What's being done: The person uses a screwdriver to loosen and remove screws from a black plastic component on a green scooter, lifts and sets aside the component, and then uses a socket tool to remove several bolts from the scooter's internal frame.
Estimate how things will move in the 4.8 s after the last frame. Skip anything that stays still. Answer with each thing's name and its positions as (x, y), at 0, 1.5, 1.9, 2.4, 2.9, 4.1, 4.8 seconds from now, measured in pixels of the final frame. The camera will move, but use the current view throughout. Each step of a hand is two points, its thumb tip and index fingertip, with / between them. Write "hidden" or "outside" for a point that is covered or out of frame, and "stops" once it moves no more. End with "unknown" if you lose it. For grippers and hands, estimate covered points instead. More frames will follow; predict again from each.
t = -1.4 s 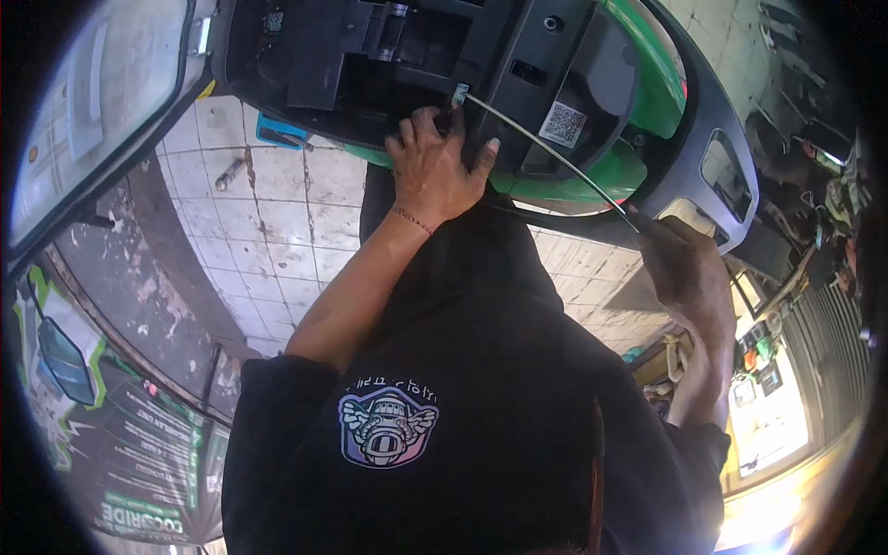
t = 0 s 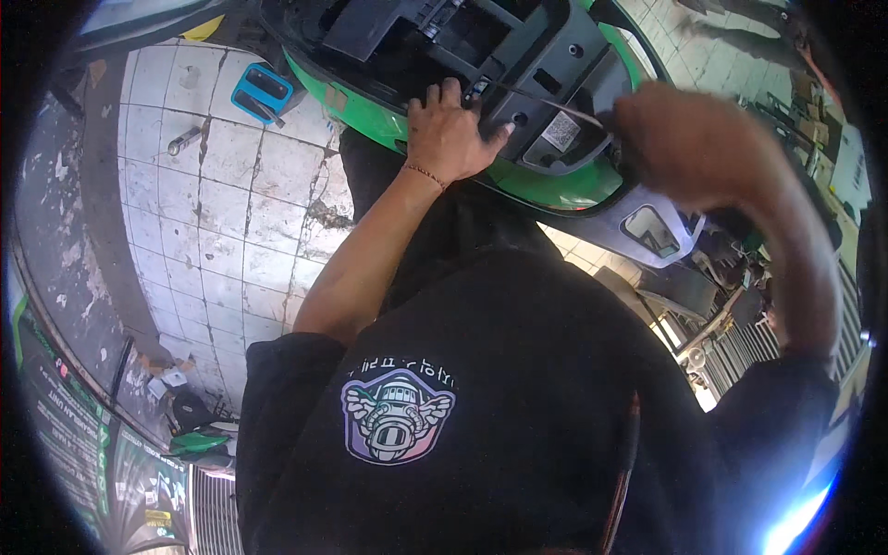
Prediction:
long green-handled screwdriver: (576, 114) (383, 36) (314, 38) (380, 17) (445, 5) outside outside
left hand: (504, 129)/(470, 106) (425, 87)/(390, 81) (350, 24)/(307, 26) (413, 9)/outside (399, 26)/(381, 3) (383, 28)/(376, 4) (397, 24)/outside
right hand: (631, 139)/(634, 134) (538, 62)/(540, 51) (513, 100)/(497, 69) (547, 157)/(521, 113) (542, 138)/(510, 115) (480, 92)/(499, 98) (486, 52)/(493, 58)

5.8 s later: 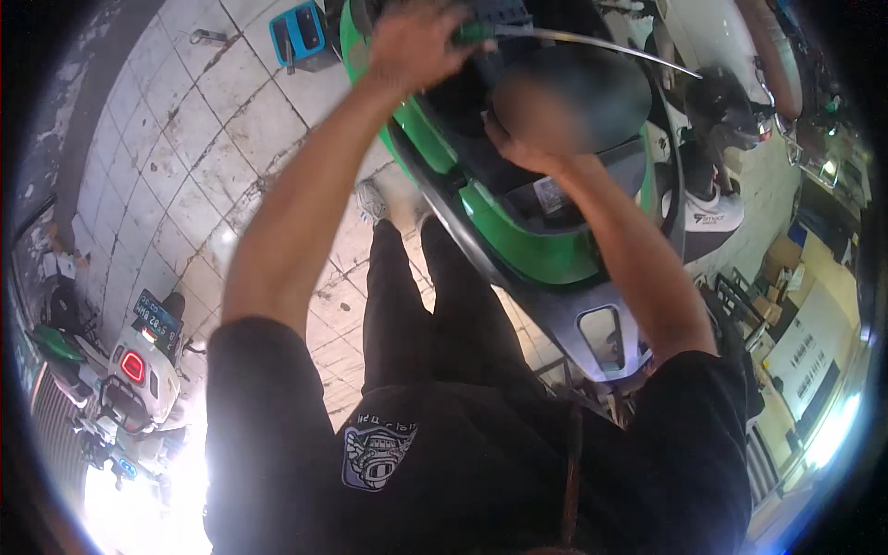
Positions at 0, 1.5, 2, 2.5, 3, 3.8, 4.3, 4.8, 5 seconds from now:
long green-handled screwdriver: (562, 36) outside (311, 50) (283, 9) hidden hidden hidden hidden hidden
metal socket wrench with extension: (284, 44) (284, 44) (284, 44) (284, 44) (284, 44) (280, 48) (352, 22) (489, 100) (487, 70)
left hand: (484, 40)/(467, 10) (404, 68)/(390, 68) (247, 148)/(241, 132) (274, 26)/(267, 16) outside (283, 101)/(284, 90) (291, 112)/(319, 89) outside outside
right hand: (491, 117)/(494, 97) (581, 70)/(622, 63) (395, 119)/(408, 98) (398, 119)/(404, 86) (409, 115)/(406, 85) (407, 116)/(404, 88) (315, 52)/(340, 43) (441, 136)/(445, 134) (407, 105)/(408, 112)

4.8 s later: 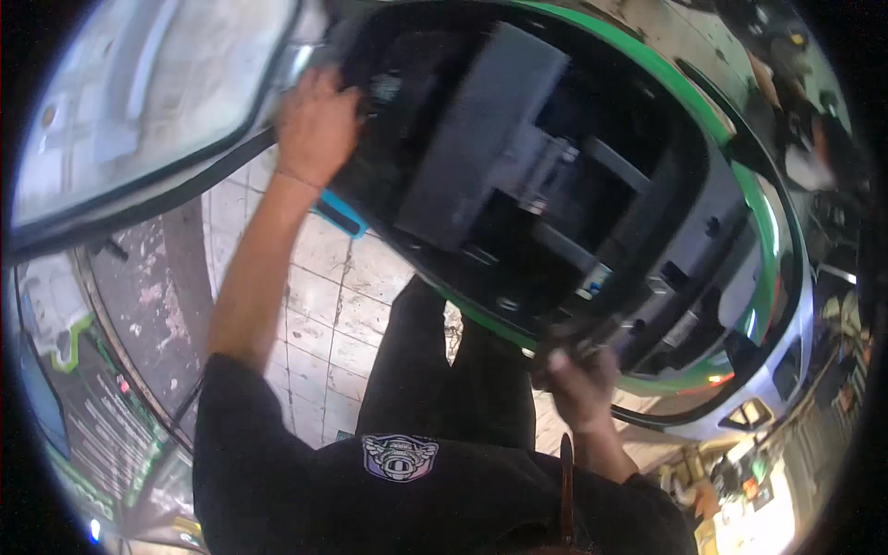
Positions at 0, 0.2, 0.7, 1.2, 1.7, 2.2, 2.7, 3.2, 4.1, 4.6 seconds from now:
metal socket wrench with extension: (576, 347) (539, 326) (542, 326) (520, 319) (529, 316) (537, 330) (533, 334) (541, 342) (530, 334) (539, 311)
small metal collar bushing: hidden hidden hidden (360, 170) hidden hidden hidden (331, 123) hidden hidden
left hand: (352, 111)/(353, 90) (339, 127)/(340, 121) (334, 122)/(335, 111) (353, 174)/(347, 155) (345, 165)/(347, 153) (357, 160)/(355, 158) (370, 88)/(366, 86) (328, 125)/(326, 112) (370, 92)/(372, 89) (339, 99)/(358, 76)
right hand: (550, 357)/(552, 333) (505, 360)/(508, 340) (492, 363)/(498, 345) (490, 354)/(503, 336) (495, 343)/(513, 329) (495, 349)/(517, 332) (491, 341)/(513, 338) (498, 341)/(515, 335) (497, 338)/(512, 342) (491, 330)/(503, 329)

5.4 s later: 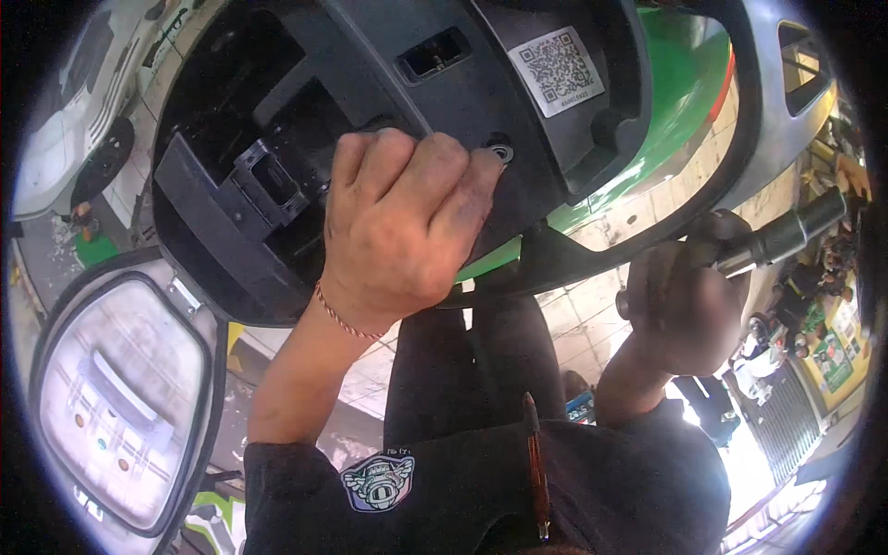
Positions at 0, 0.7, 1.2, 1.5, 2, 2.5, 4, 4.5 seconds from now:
metal socket wrench with extension: (749, 253) (743, 245) (526, 307) (529, 302) (645, 328) (600, 282) (581, 198) (600, 158)
small silver bolt: hidden hidden (426, 232) (449, 268) (521, 255) (495, 164) hidden hidden
left hand: (474, 188)/(487, 161) (467, 208)/(491, 162) (402, 248)/(420, 202) (451, 272)/(450, 248) (510, 270)/(519, 238) (505, 199)/(513, 158) (509, 242)/(500, 210) (512, 241)/(487, 230)
right hand: (717, 272)/(713, 197) (723, 276)/(719, 223) (552, 338)/(525, 283) (559, 340)/(540, 276) (731, 481)/(714, 445) (627, 466)/(647, 418) (649, 330)/(690, 146) unknown

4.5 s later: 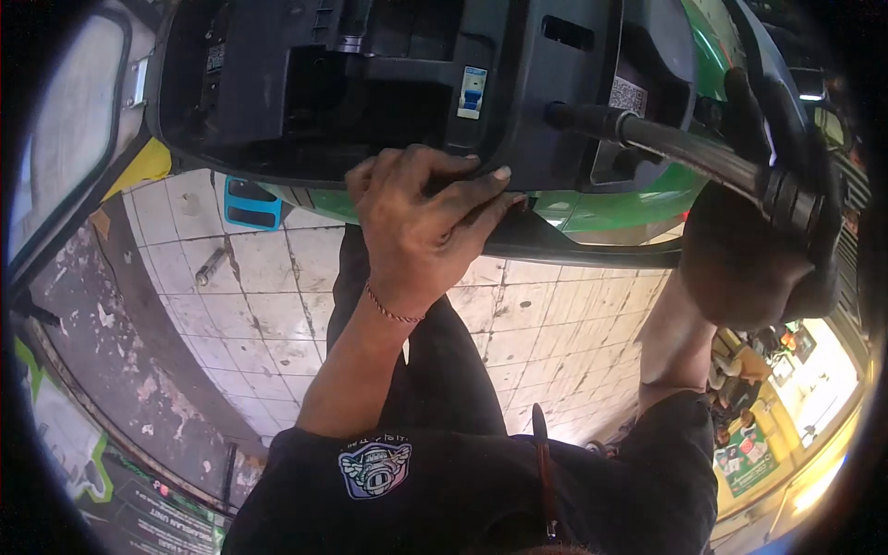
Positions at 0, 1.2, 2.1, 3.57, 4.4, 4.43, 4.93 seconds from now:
metal socket wrench with extension: (673, 144) (653, 138) (666, 124) (649, 162) (635, 196) (634, 204) (629, 230)
left hand: (501, 208)/(495, 180) (522, 190)/(514, 173) (528, 186)/(517, 170) (204, 91)/(202, 82) (215, 52)/(217, 47) (215, 54)/(217, 48) (218, 35)/(222, 22)
right hand: (818, 175)/(796, 90) (726, 176)/(701, 113) (714, 173)/(702, 148) (698, 218)/(671, 160) (687, 240)/(675, 211) (682, 245)/(670, 219) (670, 284)/(668, 256)

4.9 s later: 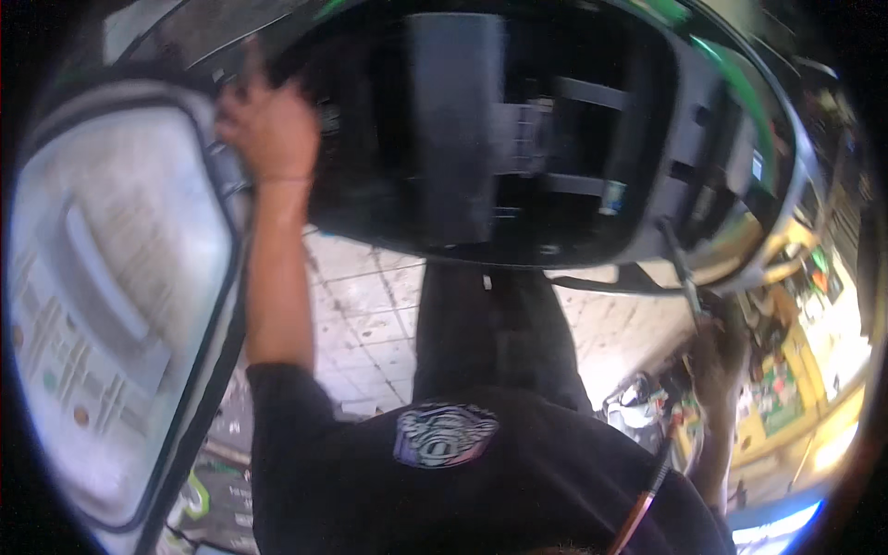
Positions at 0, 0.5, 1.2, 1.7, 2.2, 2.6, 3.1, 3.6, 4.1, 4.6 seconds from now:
metal socket wrench with extension: (687, 282) (692, 284) (742, 285) (763, 232) (765, 213) (750, 196) (757, 162) (771, 124) (784, 137) (769, 135)
small silver bolt: hidden hidden (668, 154) (706, 165) (701, 147) (711, 118) (716, 113) hidden hidden hidden
left hand: (301, 93)/(298, 75) (300, 82)/(289, 73) (667, 154)/(663, 137) (693, 150)/(707, 156) (697, 141)/(702, 137) (713, 145)/(704, 133) (720, 140)/(714, 129) (692, 213)/(697, 185) (685, 228)/(682, 220) (689, 232)/(687, 222)
right hand: (703, 319)/(705, 295) (703, 320)/(696, 298) (782, 332)/(778, 312) (794, 290)/(790, 280) (790, 266)/(793, 266) (757, 277)/(780, 242) (802, 208)/(798, 186) (819, 137)/(815, 97) (839, 194)/(823, 122) (848, 201)/(836, 132)

